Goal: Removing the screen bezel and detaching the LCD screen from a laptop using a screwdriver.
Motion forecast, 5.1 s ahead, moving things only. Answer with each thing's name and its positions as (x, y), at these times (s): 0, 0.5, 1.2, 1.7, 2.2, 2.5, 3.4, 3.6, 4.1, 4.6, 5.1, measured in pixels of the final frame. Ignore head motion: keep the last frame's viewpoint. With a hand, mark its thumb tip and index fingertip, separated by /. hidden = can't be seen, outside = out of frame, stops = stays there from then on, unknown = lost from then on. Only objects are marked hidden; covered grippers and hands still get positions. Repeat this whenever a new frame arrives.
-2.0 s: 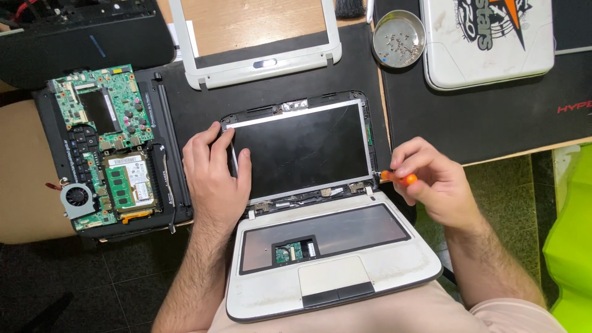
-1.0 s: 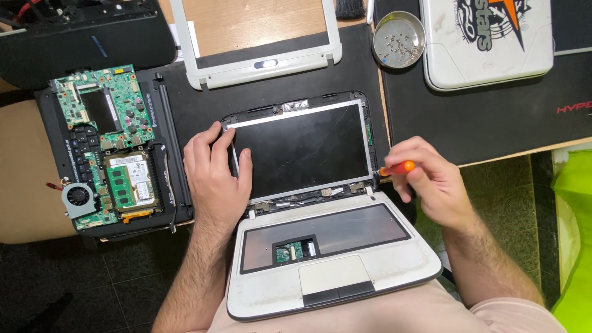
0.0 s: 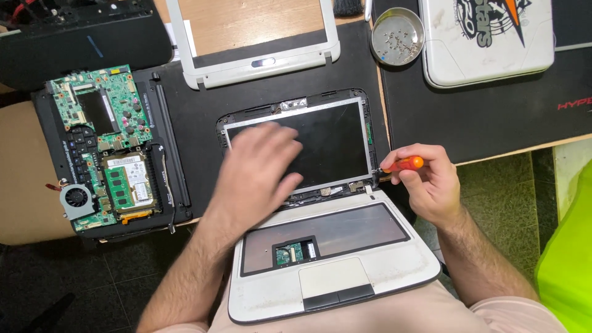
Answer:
red and orange screwdriver: (400, 166) (400, 168) (401, 170) (396, 171) (398, 169) (397, 163) (404, 157) (405, 156) (403, 159) (404, 164) (405, 165)
left hand: (302, 176)/(300, 145) (335, 179)/(362, 162) stops
right hand: (401, 169)/(399, 155) (403, 173)/(403, 157) (401, 175)/(406, 159) (409, 177)/(392, 153) (417, 178)/(403, 157) (412, 164)/(396, 139) (398, 156)/(403, 141) (400, 154)/(406, 140) (395, 159)/(404, 145) (399, 162)/(408, 148) (401, 162)/(411, 148)

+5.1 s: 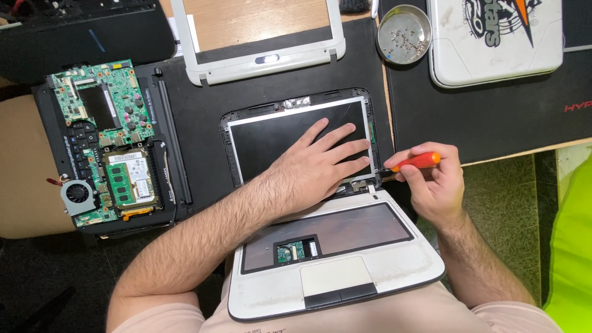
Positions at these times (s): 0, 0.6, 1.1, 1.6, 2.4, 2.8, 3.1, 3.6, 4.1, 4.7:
red and orange screwdriver: (409, 166) (409, 169) (406, 171) (399, 179) (402, 172) (400, 172) (401, 170) (405, 165) (407, 162) (410, 158)
left hand: (339, 180)/(365, 160) (338, 179)/(365, 160) (339, 179)/(365, 160) (339, 179)/(365, 160) (339, 180)/(365, 161) (338, 180)/(366, 161) (338, 179)/(366, 161) (339, 180)/(365, 160) (350, 184)/(370, 149) (368, 189)/(383, 134)
right hand: (405, 163)/(415, 149) (402, 170)/(411, 158) (396, 171)/(405, 160) (407, 190)/(400, 171) (422, 176)/(403, 165) (414, 177)/(401, 163) (402, 177)/(400, 159) (396, 164)/(408, 148) (403, 161)/(413, 145) (408, 158)/(419, 141)

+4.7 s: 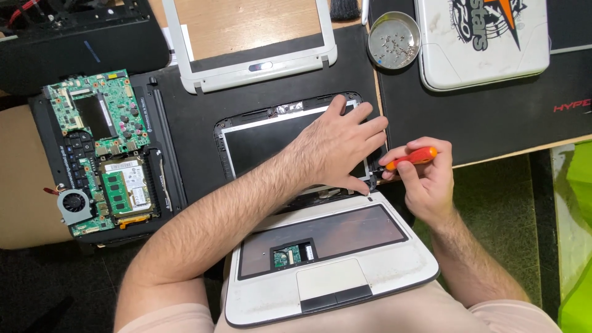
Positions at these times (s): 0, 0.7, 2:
red and orange screwdriver: (404, 161) (421, 151) (334, 130)
left hand: (364, 193)/(377, 138) (367, 192)/(378, 140) (297, 151)/(299, 152)
right hand: (403, 161)/(412, 145) (432, 149)/(437, 131) (328, 143)/(331, 129)

